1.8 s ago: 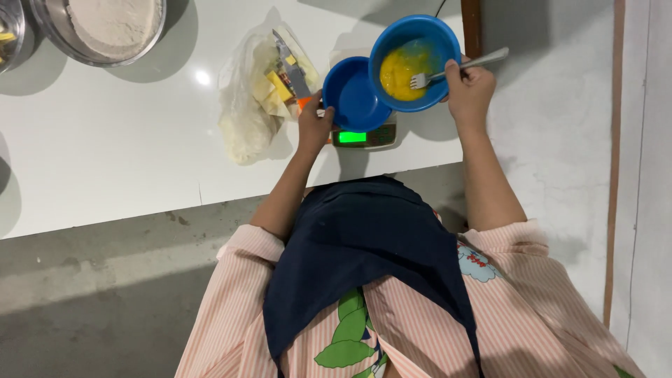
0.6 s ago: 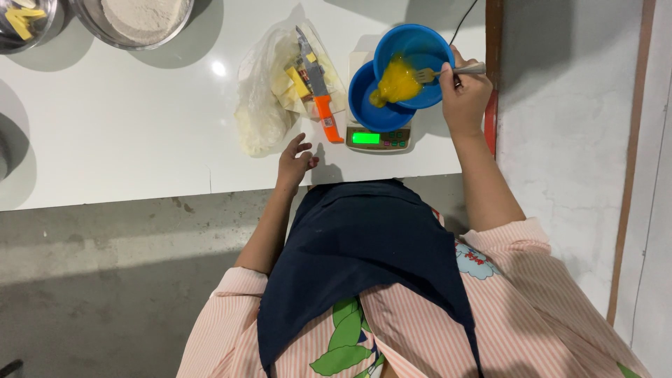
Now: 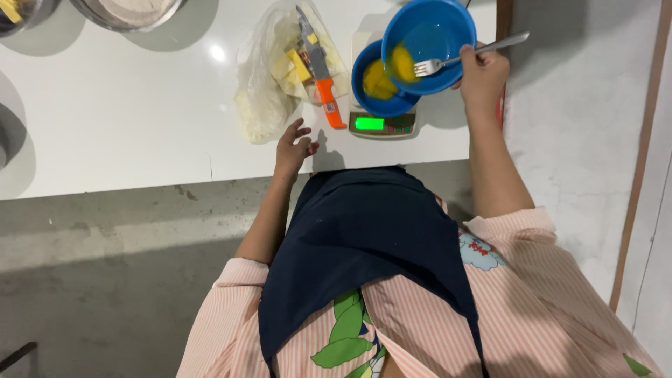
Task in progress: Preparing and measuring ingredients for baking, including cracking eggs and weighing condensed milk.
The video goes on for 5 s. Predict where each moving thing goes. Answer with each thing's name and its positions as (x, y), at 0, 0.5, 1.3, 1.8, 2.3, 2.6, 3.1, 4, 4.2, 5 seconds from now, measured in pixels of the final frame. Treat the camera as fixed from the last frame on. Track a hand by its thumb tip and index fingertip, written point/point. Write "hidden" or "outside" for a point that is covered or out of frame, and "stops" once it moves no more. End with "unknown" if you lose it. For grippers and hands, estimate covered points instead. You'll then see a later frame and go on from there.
blue plastic bowl: (428, 44) (434, 48) (451, 44) (448, 51) (458, 60) (458, 63) (416, 68) (396, 72) stops
blue plastic bowl: (386, 79) (386, 79) (386, 79) (386, 79) (387, 81) (385, 81) (323, 76) (295, 104) (296, 104) (303, 107)
metal fork: (470, 54) (477, 58) (497, 55) (490, 69) (494, 81) (492, 83) (449, 80) (434, 73) (441, 74) (444, 73)
left hand: (307, 140)/(301, 119) (308, 141)/(301, 120) (310, 143)/(305, 123) (350, 111)/(346, 95) (359, 101)/(349, 85) (356, 98)/(351, 80) (300, 101)/(289, 82) (274, 131)/(267, 113) (275, 130)/(267, 113) (281, 132)/(273, 115)
right hand: (465, 45)/(457, 54) (472, 50)/(465, 55) (489, 48)/(481, 52) (485, 58)/(476, 62) (493, 70)/(483, 72) (491, 73)/(481, 77) (447, 71)/(439, 76) (450, 70)/(439, 69) (447, 77)/(442, 74) (452, 76)/(443, 75)

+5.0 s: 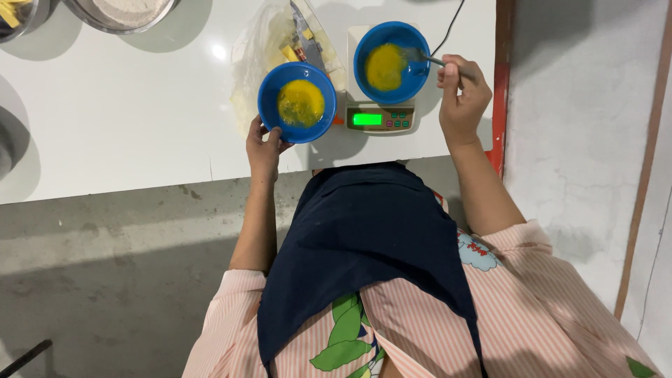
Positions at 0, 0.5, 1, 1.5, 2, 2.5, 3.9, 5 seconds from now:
blue plastic bowl: (392, 63) (392, 63) (390, 65) (443, 55) (499, 60) (504, 55) (412, 60) (394, 62)
blue plastic bowl: (297, 102) (306, 102) (309, 97) (344, 78) (381, 70) (381, 70) (310, 85) (286, 102)
metal fork: (439, 62) (422, 70) (416, 72) (470, 72) (522, 83) (528, 75) (440, 70) (431, 73)
left hand: (277, 128)/(268, 111) (285, 127)/(273, 109) (288, 121)/(276, 102) (319, 98)/(311, 77) (343, 82)/(329, 70) (299, 112)/(292, 100) (291, 109)/(275, 91) (268, 129)/(251, 109)
right hand: (446, 65)/(439, 65) (428, 61)/(432, 66) (419, 63)/(418, 60) (475, 61)/(472, 78) (529, 74)/(525, 90) (535, 67)/(530, 79) (444, 59)/(437, 69) (429, 72)/(427, 72)

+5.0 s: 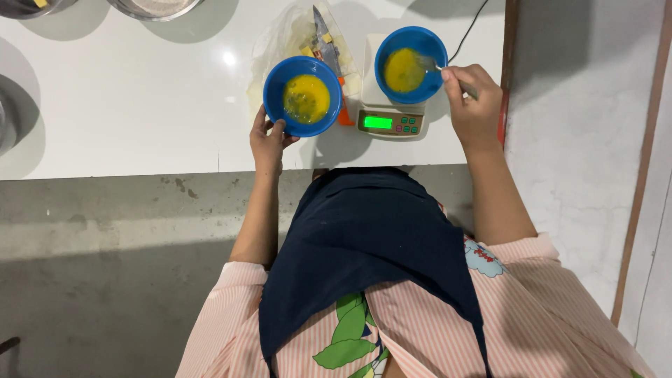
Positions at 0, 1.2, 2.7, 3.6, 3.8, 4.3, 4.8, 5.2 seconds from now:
blue plastic bowl: (411, 65) (411, 65) (460, 37) (413, 63) (410, 64) (402, 53) (388, 52) (390, 44)
blue plastic bowl: (302, 97) (322, 91) (365, 67) (326, 63) (321, 68) (362, 84) (369, 78) (365, 79)
metal fork: (447, 73) (444, 79) (502, 62) (446, 82) (442, 82) (443, 69) (441, 108) (448, 105)
left hand: (282, 121)/(266, 102) (298, 115)/(283, 93) (339, 91)/(325, 64) (304, 93)/(283, 71) (300, 98)/(281, 75) (337, 102)/(325, 77) stops
right hand: (446, 72)/(444, 73) (436, 69)/(446, 73) (499, 49)/(499, 37) (443, 71)/(439, 69) (439, 72)/(436, 70) (442, 55)/(443, 35) (423, 75)/(417, 57) (429, 72)/(425, 54)

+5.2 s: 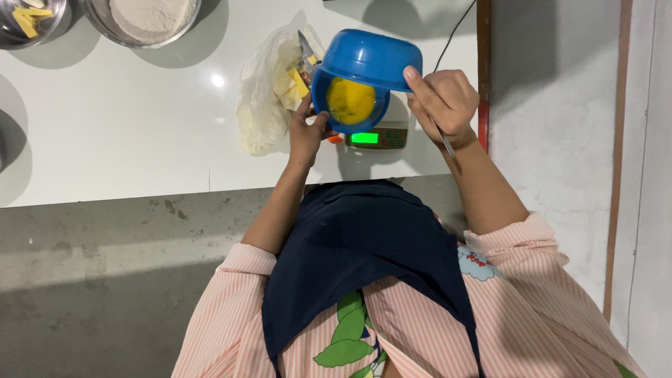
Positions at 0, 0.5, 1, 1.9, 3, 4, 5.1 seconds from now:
blue plastic bowl: (372, 61) (376, 57) (382, 45) (394, 78) stops
blue plastic bowl: (351, 94) (350, 95) (351, 94) (306, 102) (292, 96) (209, 122) (268, 93)
metal fork: (429, 116) (440, 121) (453, 126) (426, 91) (435, 82) (316, 110) (341, 105)
left hand: (325, 113)/(313, 89) (325, 113)/(313, 89) (326, 113)/(313, 90) (287, 126)/(272, 107) (274, 124)/(259, 104) (193, 153)/(174, 137) (249, 122)/(231, 102)
right hand: (410, 85)/(404, 69) (420, 85)/(416, 69) (432, 81)/(425, 65) (423, 83)/(421, 79) (435, 91)/(433, 85) (321, 132)/(322, 128) (404, 162)/(403, 145)

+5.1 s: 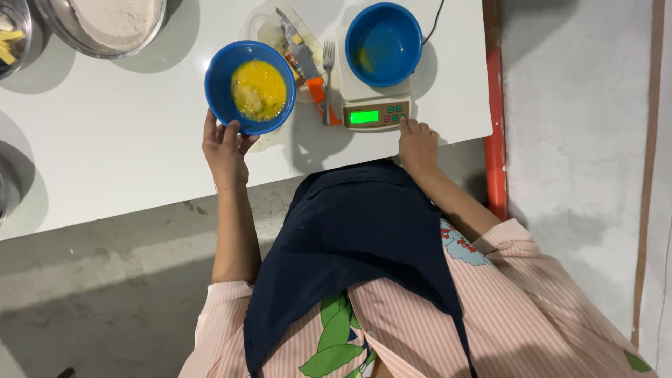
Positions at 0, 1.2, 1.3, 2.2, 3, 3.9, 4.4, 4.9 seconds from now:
blue plastic bowl: (250, 87) (278, 80) (281, 79) (353, 21) (394, 13) outside outside outside
left hand: (235, 122)/(213, 103) (264, 117)/(242, 96) (266, 115)/(243, 94) (329, 49)/(316, 40) (352, 45)/(357, 28) (362, 18)/(357, 18) (360, 18)/(357, 21) (353, 20)/(351, 16)
right hand: (406, 136)/(403, 117) (427, 89)/(421, 82) (427, 91)/(421, 85) (442, 103)/(438, 97) (446, 110)/(442, 99) (445, 121)/(446, 111) (441, 121)/(442, 114) (437, 119)/(442, 107)

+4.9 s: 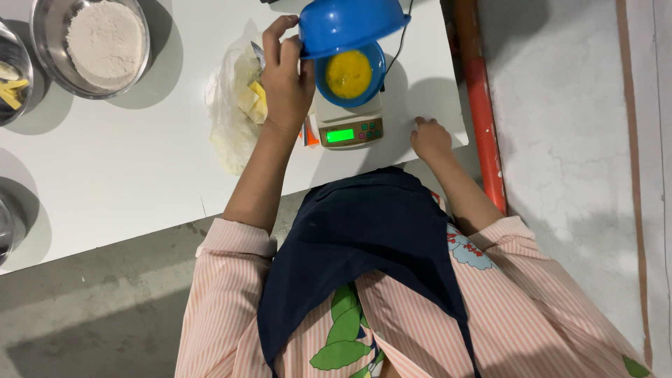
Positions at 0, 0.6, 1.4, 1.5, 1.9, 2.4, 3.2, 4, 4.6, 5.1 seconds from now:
blue plastic bowl: (350, 68) (350, 68) (349, 69) (347, 69) (363, 45) (371, 37) (364, 38) (369, 28) (358, 59) (344, 73)
blue plastic bowl: (352, 24) (282, 38) (268, 73) (268, 80) (282, 88) (339, 73) (334, 76) (324, 82) (267, 85) (264, 89)
left hand: (305, 49)/(300, 47) (280, 73)/(272, 72) (268, 110)/(268, 108) (266, 115)/(264, 114) (276, 118)/(271, 122) (325, 100)/(315, 100) (319, 102)/(309, 104) (309, 109)/(299, 111) (261, 117)/(254, 121) (256, 120)/(248, 124)
right hand: (414, 132)/(418, 120) (412, 132)/(417, 122) (373, 76)/(382, 61) (368, 77)/(377, 60) (390, 64)/(390, 49) (406, 50)/(417, 13) (397, 52)/(395, 33) (401, 48)/(396, 49) (384, 76)/(381, 65) (369, 84)/(381, 71)

